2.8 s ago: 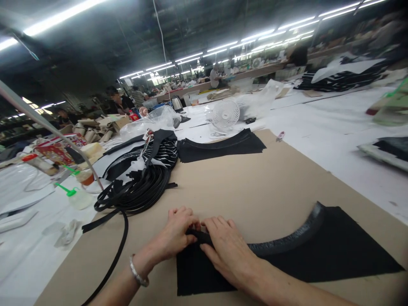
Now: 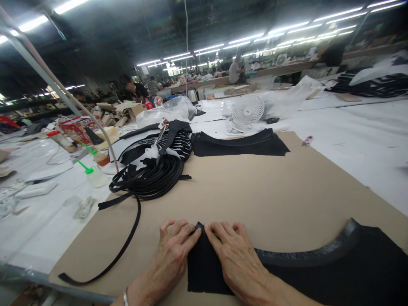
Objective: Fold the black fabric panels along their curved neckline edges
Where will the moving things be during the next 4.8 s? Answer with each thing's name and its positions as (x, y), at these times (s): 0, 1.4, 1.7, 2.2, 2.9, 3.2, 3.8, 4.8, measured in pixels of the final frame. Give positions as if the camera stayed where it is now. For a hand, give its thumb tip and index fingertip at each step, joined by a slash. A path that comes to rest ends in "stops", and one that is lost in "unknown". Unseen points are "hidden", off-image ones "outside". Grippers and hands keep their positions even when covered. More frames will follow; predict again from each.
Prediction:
black fabric panel with curved neckline: (293, 277) (289, 273) (283, 269) (283, 269) (273, 271) (283, 266) (276, 267) (274, 268)
right hand: (218, 247)/(205, 231) (204, 229)/(205, 233) (205, 228)/(204, 232) (207, 227)/(205, 231) (208, 222)/(205, 230) (212, 234)/(203, 231) (211, 237)/(200, 230) (212, 243)/(198, 228)

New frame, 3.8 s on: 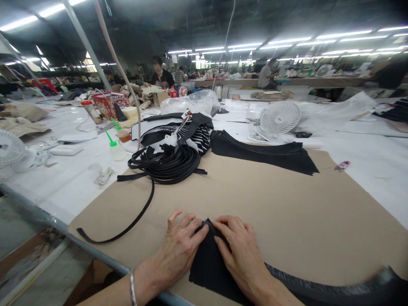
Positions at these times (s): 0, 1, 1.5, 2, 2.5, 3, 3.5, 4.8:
black fabric panel with curved neckline: (293, 289) (289, 288) (296, 295) (294, 293) (294, 293) (295, 293) (301, 296) (292, 288)
left hand: (201, 238)/(211, 230) (197, 233)/(209, 228) (198, 227)/(209, 222) (196, 233)/(209, 228) (196, 234)/(209, 226) (192, 234)/(209, 227) (190, 228)/(208, 229) (198, 225)/(215, 225)
right hand: (221, 236)/(211, 226) (221, 243)/(208, 223) (220, 246)/(209, 222) (219, 245)/(209, 223) (213, 251)/(207, 226) (221, 248)/(210, 224) (228, 245)/(213, 225) (224, 246)/(215, 233)

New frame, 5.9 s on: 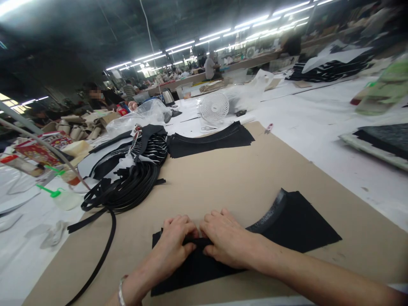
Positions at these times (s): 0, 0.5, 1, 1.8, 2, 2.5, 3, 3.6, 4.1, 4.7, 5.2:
black fabric panel with curved neckline: (233, 252) (231, 253) (234, 251) (237, 253) (238, 253) (243, 253) (248, 253) (246, 254) (251, 253) (252, 253) (257, 253)
left hand: (188, 246)/(196, 242) (191, 242)/(203, 243) (193, 250)/(204, 238) (190, 255)/(206, 241) (197, 254)/(213, 237) (198, 254)/(219, 242) (211, 250)/(231, 243) (242, 242)/(252, 239) (243, 246)/(258, 236) (253, 257)/(263, 239) (257, 242)/(263, 226)
right hand: (208, 249)/(205, 240) (211, 242)/(205, 242) (214, 242)/(212, 249) (226, 242)/(227, 250) (231, 243)/(232, 249) (247, 242)/(247, 245) (256, 243)/(255, 240) (263, 235)/(262, 232) (271, 236)/(264, 232) (278, 236)/(280, 240) (283, 237)/(281, 232)

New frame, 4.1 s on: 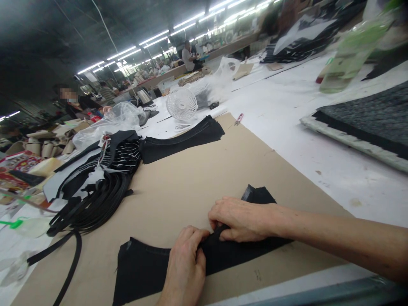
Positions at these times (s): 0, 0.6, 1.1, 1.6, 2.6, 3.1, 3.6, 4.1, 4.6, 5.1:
black fabric panel with curved neckline: (203, 258) (204, 259) (207, 258) (208, 259) (213, 263) (225, 266) (211, 272) (185, 272) (188, 270) (184, 271)
left hand: (197, 252)/(214, 238) (208, 261)/(218, 241) (211, 245)/(218, 227) (214, 260)/(226, 237) (227, 265)/(238, 243) (233, 282)/(220, 247) (194, 287)/(190, 252) (208, 251)/(219, 238) (210, 255)/(227, 247) (212, 277)/(226, 260)
right hand: (224, 237)/(218, 234) (229, 236)/(232, 240) (235, 236)/(232, 231) (244, 229)/(249, 233) (251, 240)/(248, 241) (253, 240)/(250, 247) (243, 254)/(233, 247) (233, 252)/(227, 245) (237, 243)/(232, 247) (244, 242)/(239, 245)

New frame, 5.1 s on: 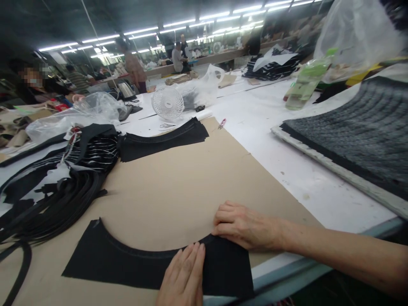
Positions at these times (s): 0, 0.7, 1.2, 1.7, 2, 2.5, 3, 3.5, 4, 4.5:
black fabric panel with curved neckline: (163, 269) (165, 268) (170, 267) (177, 260) (177, 260) (177, 258) (177, 261) (168, 267) (160, 273) (166, 268)
left hand: (190, 271)/(205, 253) (208, 260)/(217, 241) (216, 249)/(220, 232) (220, 245)/(226, 227) (220, 245)/(226, 227) (222, 244)/(226, 227) (221, 246)/(231, 228) (220, 253)/(221, 235) (217, 266)/(220, 246) (169, 266)/(179, 245)
right hand: (221, 234)/(217, 238) (231, 231)/(226, 235) (236, 227)/(232, 230) (239, 224)/(232, 226) (239, 223)/(232, 225) (237, 223)/(237, 225) (246, 222)/(235, 223) (251, 228)/(232, 221) (237, 244)/(215, 233) (214, 253)/(190, 243)

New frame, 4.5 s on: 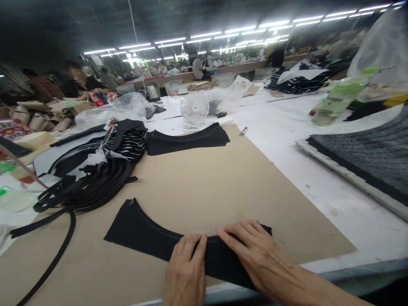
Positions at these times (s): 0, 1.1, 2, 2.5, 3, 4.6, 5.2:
black fabric panel with curved neckline: (194, 252) (191, 252) (193, 258) (193, 257) (193, 258) (195, 263) (203, 259)
left hand: (196, 251)/(205, 235) (198, 260)/(204, 244) (174, 266)/(185, 252) (172, 265)/(187, 246) (182, 267)/(189, 247) (172, 258)/(179, 239) (159, 288)/(175, 275)
right hand: (240, 248)/(217, 234) (232, 244)/(218, 238) (231, 246)/(217, 240) (231, 245)/(218, 239) (214, 253)/(198, 241) (206, 250)/(201, 249) (249, 264)/(232, 263)

